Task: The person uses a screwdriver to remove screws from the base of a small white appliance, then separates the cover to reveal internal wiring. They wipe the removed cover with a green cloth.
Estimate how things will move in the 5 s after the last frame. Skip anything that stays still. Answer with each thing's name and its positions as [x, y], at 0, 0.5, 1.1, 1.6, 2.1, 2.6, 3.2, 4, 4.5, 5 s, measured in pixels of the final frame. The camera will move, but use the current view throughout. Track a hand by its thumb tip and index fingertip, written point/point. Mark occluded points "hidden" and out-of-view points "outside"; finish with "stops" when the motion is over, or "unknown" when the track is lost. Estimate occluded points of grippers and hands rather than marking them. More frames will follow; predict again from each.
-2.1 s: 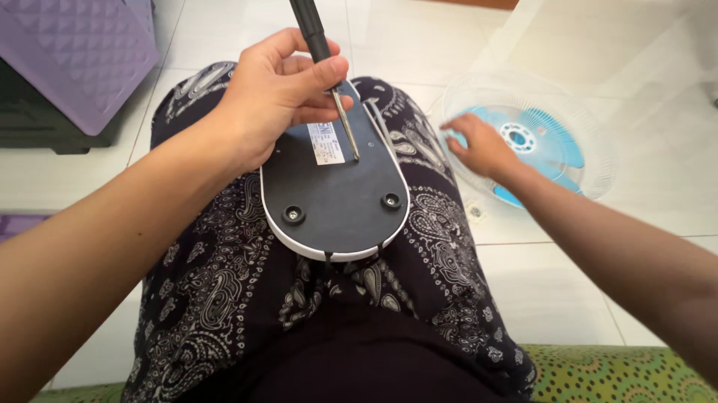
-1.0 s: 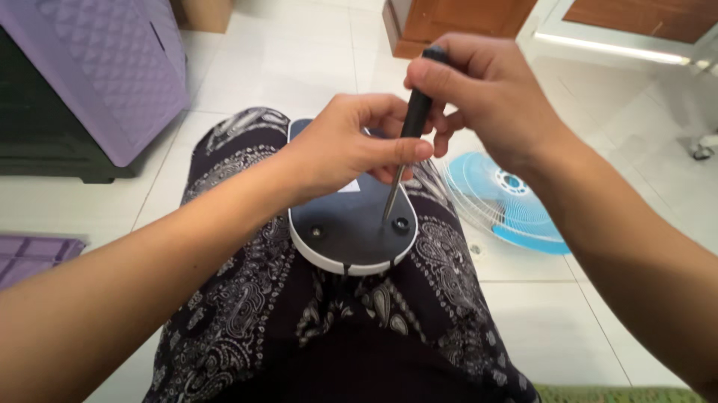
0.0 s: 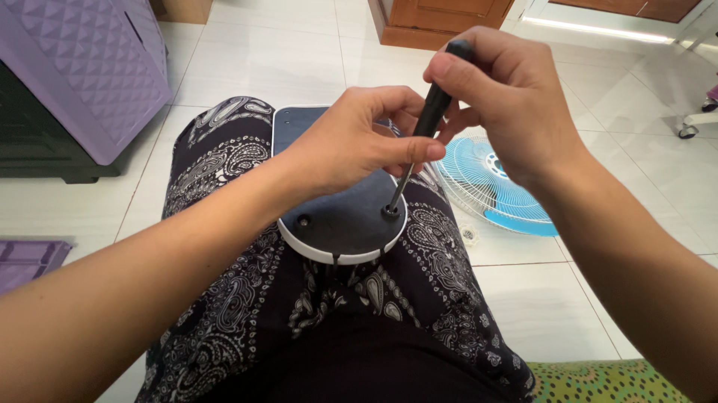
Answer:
black-handled screwdriver: [426, 125] [437, 148] [421, 135] [433, 131] [433, 143] [427, 137] [408, 141] [416, 132] [432, 137] [430, 135]
left hand: [441, 152]/[437, 134] [447, 186]/[444, 152] [410, 185]/[421, 169] [430, 150]/[444, 138] [447, 193]/[419, 152] [434, 173]/[432, 146] [442, 191]/[408, 140] [428, 168]/[406, 137] [433, 167]/[449, 145] [433, 166]/[452, 137]
right hand: [441, 61]/[435, 71] [467, 27]/[492, 92] [417, 48]/[438, 107] [457, 83]/[452, 88] [472, 96]/[477, 97] [460, 101]/[438, 84] [432, 88]/[478, 97] [430, 86]/[427, 70] [458, 79]/[429, 84] [435, 93]/[418, 86]

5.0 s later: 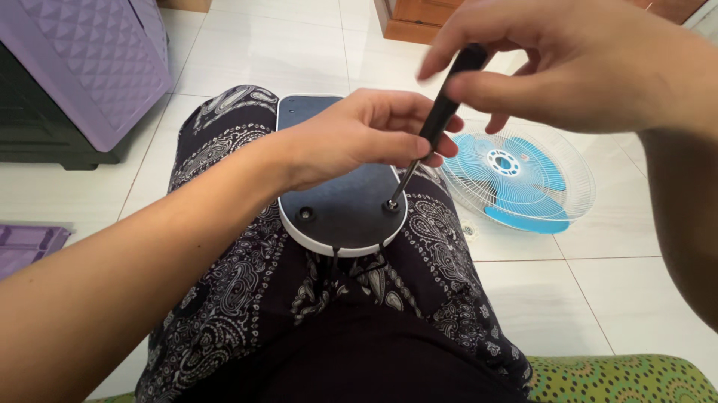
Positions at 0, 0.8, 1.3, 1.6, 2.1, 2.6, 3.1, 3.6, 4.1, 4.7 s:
black-handled screwdriver: [434, 124] [400, 90] [336, 60] [313, 71] [352, 97] [366, 86] [366, 91] [333, 74] [302, 106] [303, 107]
small silver screw: [392, 205] [387, 192] [374, 154] [373, 156] [448, 205] [480, 226] hidden hidden hidden hidden
left hand: [437, 154]/[456, 127] [419, 121]/[419, 98] [361, 65]/[351, 57] [334, 75]/[327, 67] [372, 101]/[367, 95] [385, 92]/[379, 87] [388, 96]/[382, 91] [349, 76]/[352, 63] [319, 142]/[332, 117] [320, 150]/[334, 124]
right hand: [441, 81]/[424, 74] [442, 129]/[411, 111] [388, 157]/[377, 155] [390, 155]/[373, 156] [420, 153]/[413, 153] [492, 223]/[489, 222] [496, 223]/[487, 222] [471, 173]/[461, 177] [411, 86]/[397, 83] [342, 20]/[331, 39]

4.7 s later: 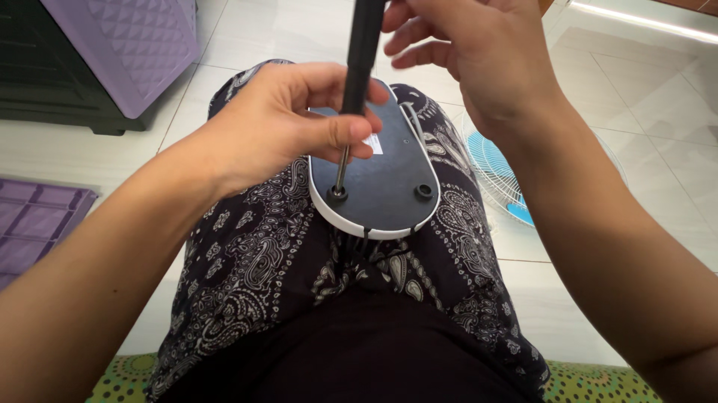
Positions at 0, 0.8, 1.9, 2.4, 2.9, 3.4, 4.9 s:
black-handled screwdriver: [358, 78] [366, 110] [370, 102] [374, 100] [348, 99] [374, 101] [366, 93]
left hand: [372, 127]/[385, 101] [358, 139]/[391, 126] [365, 124]/[379, 102] [384, 113]/[391, 97] [396, 153]/[364, 93] [368, 115]/[402, 84] [359, 137]/[398, 101]
right hand: outside/[399, 5] [360, 82]/[387, 81] [385, 49]/[394, 60] [378, 51]/[379, 40] [363, 39]/[401, 37] [407, 44]/[365, 51] [398, 51]/[371, 39]

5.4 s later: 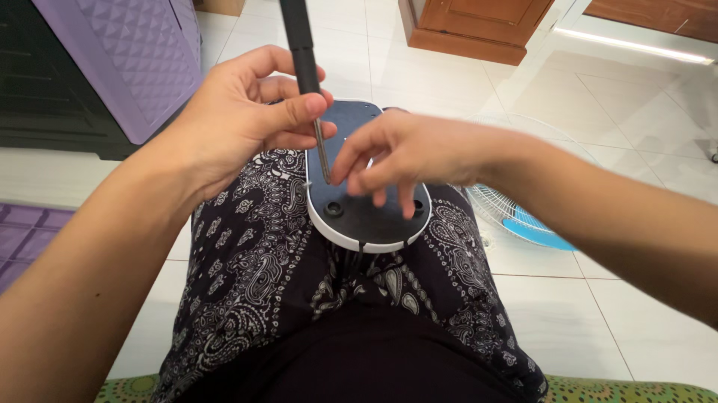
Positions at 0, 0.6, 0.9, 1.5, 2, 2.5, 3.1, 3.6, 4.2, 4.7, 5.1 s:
black-handled screwdriver: [307, 81] [225, 64] [207, 71] [244, 79] [271, 76] [303, 94] [347, 89] [359, 92] [306, 67] [293, 71] [285, 77]
small silver screw: [307, 185] hidden hidden hidden hidden hidden [493, 225] [483, 244] hidden hidden hidden
left hand: [320, 98]/[320, 80] [237, 69]/[237, 63] [218, 76]/[219, 70] [255, 84]/[259, 74] [278, 75]/[289, 71] [306, 90]/[319, 85] [356, 86]/[363, 80] [365, 89]/[369, 84] [306, 60]/[313, 63] [293, 65]/[300, 64] [285, 70]/[292, 69]
right hand: [360, 182]/[339, 182] [311, 167]/[301, 170] [348, 293]/[344, 320] [362, 267]/[355, 249] [342, 216]/[330, 220] [332, 226]/[335, 227] [500, 225]/[494, 226] [499, 243]/[492, 240] [393, 229]/[380, 179] [368, 243]/[365, 185] [401, 149]/[388, 141]

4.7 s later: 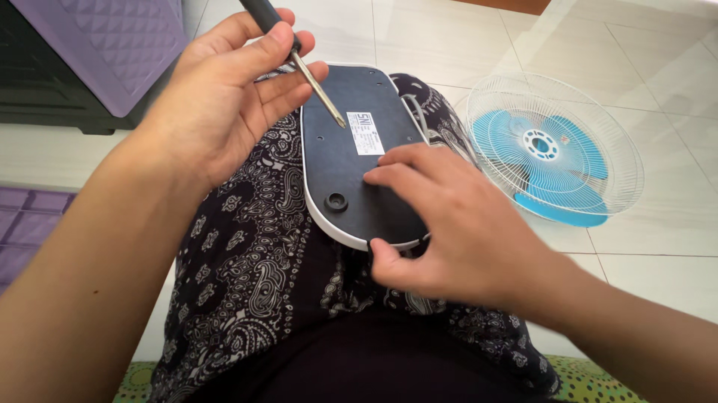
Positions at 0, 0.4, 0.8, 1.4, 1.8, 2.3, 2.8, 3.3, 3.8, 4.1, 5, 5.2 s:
black-handled screwdriver: [280, 36] [271, 43] [265, 48] [297, 35] [273, 14] outside outside outside [276, 10] [284, 5] outside outside
black oval base cover: [367, 153] [367, 153] [367, 153] [384, 150] [391, 134] [382, 132] [410, 119] [573, 122] [533, 219] [532, 169] [385, 151] [380, 149]
left hand: [279, 28]/[288, 26] [270, 34]/[279, 33] [260, 37]/[269, 45] [294, 24]/[305, 28] [271, 5]/[285, 5] outside outside outside outside/[288, 5] outside/[302, 6] outside outside
right hand: [378, 250]/[374, 180] [417, 132]/[400, 121] [418, 97]/[407, 92] [413, 86]/[418, 83] [417, 73]/[418, 74] [399, 52]/[404, 61] [423, 51]/[417, 63] [599, 74]/[578, 84] [553, 193]/[558, 187] [560, 182]/[567, 170] [455, 172]/[456, 166] [480, 174]/[448, 177]

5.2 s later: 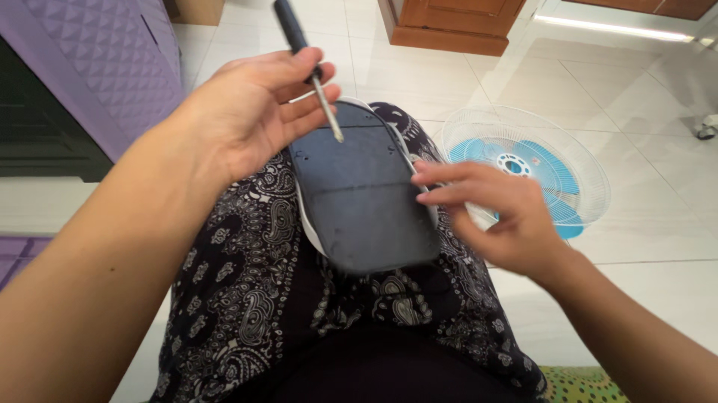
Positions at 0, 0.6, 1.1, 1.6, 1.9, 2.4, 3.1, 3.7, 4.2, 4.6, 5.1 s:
black-handled screwdriver: [307, 65] [474, 116] outside hidden hidden hidden hidden hidden hidden hidden hidden
black oval base cover: [359, 187] [367, 191] [370, 196] [374, 194] [368, 183] [376, 165] [371, 153] [375, 170] stops
green cloth: hidden hidden hidden hidden hidden hidden hidden [388, 37] [374, 1] [417, 4] [437, 31]
left hand: [310, 51]/[321, 58] [476, 149]/[475, 115] [376, 130]/[351, 97] [366, 129]/[343, 91] [357, 122]/[342, 81] [355, 119]/[336, 86] [348, 105]/[335, 79] [380, 52]/[355, 13] outside outside outside/[433, 20]
right hand: [450, 202]/[422, 207] [491, 98]/[446, 106] outside [524, 259]/[534, 263] [413, 180]/[414, 182] [379, 187]/[383, 191] [395, 175]/[398, 182] unknown

